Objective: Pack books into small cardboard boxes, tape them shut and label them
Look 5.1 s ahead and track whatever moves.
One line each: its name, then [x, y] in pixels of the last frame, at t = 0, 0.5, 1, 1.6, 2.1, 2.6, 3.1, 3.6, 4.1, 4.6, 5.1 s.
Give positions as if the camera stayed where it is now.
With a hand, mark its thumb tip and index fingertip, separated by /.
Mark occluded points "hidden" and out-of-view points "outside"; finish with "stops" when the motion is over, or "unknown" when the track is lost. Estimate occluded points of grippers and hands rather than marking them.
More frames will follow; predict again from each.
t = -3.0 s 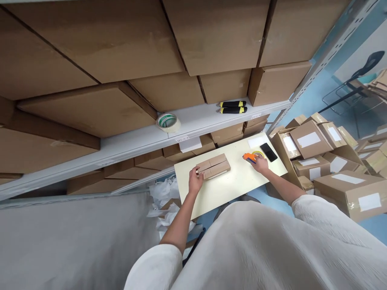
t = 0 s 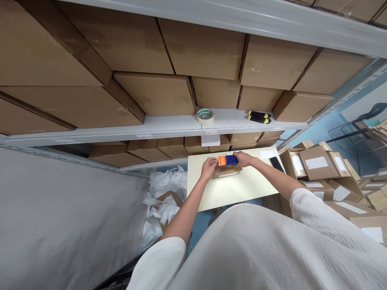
orange and blue tape dispenser: [228, 160] [227, 161] [232, 159] [230, 159] [229, 160] [229, 160] [233, 160] [254, 159] [252, 160] [245, 160] [246, 161]
left hand: [217, 161]/[216, 159] [215, 162]/[207, 159] [206, 162]/[197, 161] [208, 167]/[201, 166] [212, 168]/[208, 166] [218, 170]/[217, 158] [221, 173]/[219, 159] stops
right hand: [236, 167]/[234, 160] [238, 167]/[234, 160] [242, 163]/[238, 157] [239, 163]/[236, 156] [239, 163]/[235, 156] [239, 164]/[235, 157] [243, 164]/[237, 158] [265, 161]/[258, 156] [262, 163]/[255, 157] [254, 163]/[250, 160] [250, 166]/[245, 162]

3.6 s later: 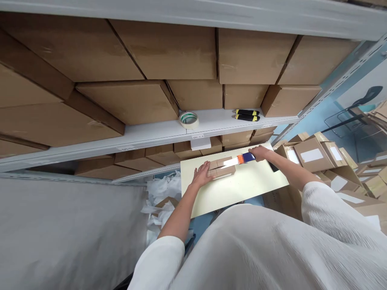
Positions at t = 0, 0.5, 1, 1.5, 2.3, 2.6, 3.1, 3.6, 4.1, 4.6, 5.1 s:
orange and blue tape dispenser: [247, 158] [245, 159] [239, 160] [239, 161] [231, 138] [217, 126] [215, 120] stops
left hand: [214, 176]/[211, 161] [214, 176]/[210, 161] [215, 177]/[211, 162] [214, 177]/[211, 161] [215, 177]/[211, 161] [215, 177]/[211, 161] [215, 177]/[211, 161] [215, 177]/[211, 163] [216, 177]/[216, 166] [216, 176]/[210, 163] [242, 167]/[243, 157]
right hand: [258, 159]/[251, 155] [256, 162]/[249, 156] [247, 162]/[244, 159] [243, 165]/[239, 162] [237, 142]/[235, 138] [223, 129]/[221, 124] [221, 125]/[219, 117] [230, 161]/[226, 156] [224, 177]/[222, 166] [235, 173]/[234, 163] [263, 161]/[264, 157]

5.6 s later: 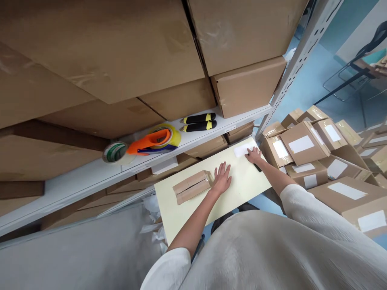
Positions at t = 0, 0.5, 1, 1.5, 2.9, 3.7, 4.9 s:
left hand: [229, 177]/[231, 165] [234, 169]/[234, 162] [237, 159]/[234, 154] [243, 154]/[240, 150] [245, 151]/[241, 147] [243, 152]/[240, 147] [226, 156]/[229, 151]
right hand: [246, 154]/[248, 150] [247, 148]/[247, 145] [253, 148]/[248, 145] [249, 150]/[246, 148] [245, 152]/[244, 150] [245, 152]/[243, 149] [256, 150]/[256, 147]

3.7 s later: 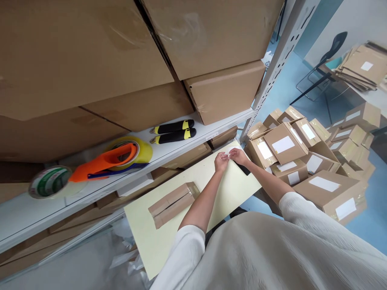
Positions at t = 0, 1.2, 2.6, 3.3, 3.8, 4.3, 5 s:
small cardboard box: [173, 205] [173, 205] [173, 205] [173, 205] [173, 205] [173, 205] [182, 208]
white adhesive label: [228, 153] [223, 156] [170, 197] [177, 200] [178, 201] [181, 197] [186, 197]
left hand: [229, 157]/[226, 152] [212, 164]/[214, 158] [150, 211]/[151, 208] [161, 215]/[161, 213] [165, 221]/[169, 210] [181, 217]/[167, 205] [176, 223]/[164, 211]
right hand: [231, 157]/[229, 154] [242, 154]/[242, 151] [177, 194]/[182, 192] [187, 197]/[184, 195] [184, 202]/[181, 198] [182, 213]/[182, 194] [194, 211]/[196, 193]

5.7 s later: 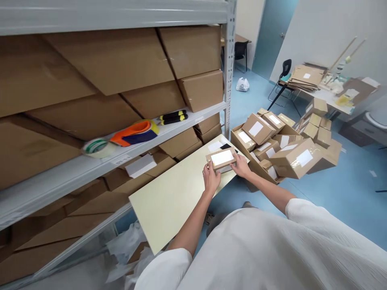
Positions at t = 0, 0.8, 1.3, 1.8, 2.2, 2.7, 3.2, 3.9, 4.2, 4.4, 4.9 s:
small cardboard box: [222, 160] [263, 142] [261, 149] [265, 149] stops
white adhesive label: [222, 157] [263, 140] [261, 148] [265, 148] stops
left hand: [217, 171]/[212, 160] [259, 153]/[259, 144] [254, 154]/[256, 148] [241, 164]/[240, 156] [228, 187]/[224, 179] [199, 240]/[192, 231] outside outside outside outside outside
right hand: [231, 164]/[232, 155] [272, 139]/[273, 137] [266, 148]/[265, 146] [253, 155]/[249, 153] [237, 172]/[233, 171] [207, 214]/[201, 215] outside outside outside outside outside

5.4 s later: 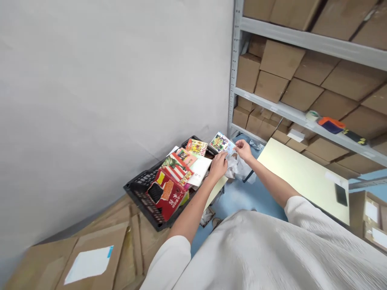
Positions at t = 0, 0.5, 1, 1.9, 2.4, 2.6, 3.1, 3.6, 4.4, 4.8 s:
small picture book with blue front and pink back: [222, 144] [272, 159] [278, 158] [280, 153] [277, 149] [278, 148] [277, 143] [275, 149] [270, 149] [270, 146]
left hand: [226, 160]/[229, 154] [268, 156]/[271, 151] [274, 154]/[275, 155] [277, 151]/[276, 151] [279, 146]/[276, 148] [278, 146]/[276, 147] [279, 143]/[278, 145] [275, 147]/[272, 146] [263, 158]/[267, 153] [262, 153]/[266, 150]
right hand: [234, 148]/[236, 144] [278, 154]/[278, 153] [287, 153]/[288, 150] [282, 155]/[283, 154] [283, 153]/[282, 153] [283, 152]/[283, 152] [281, 147]/[280, 146] [280, 154]/[281, 152] [270, 163]/[268, 156] [270, 160]/[268, 153]

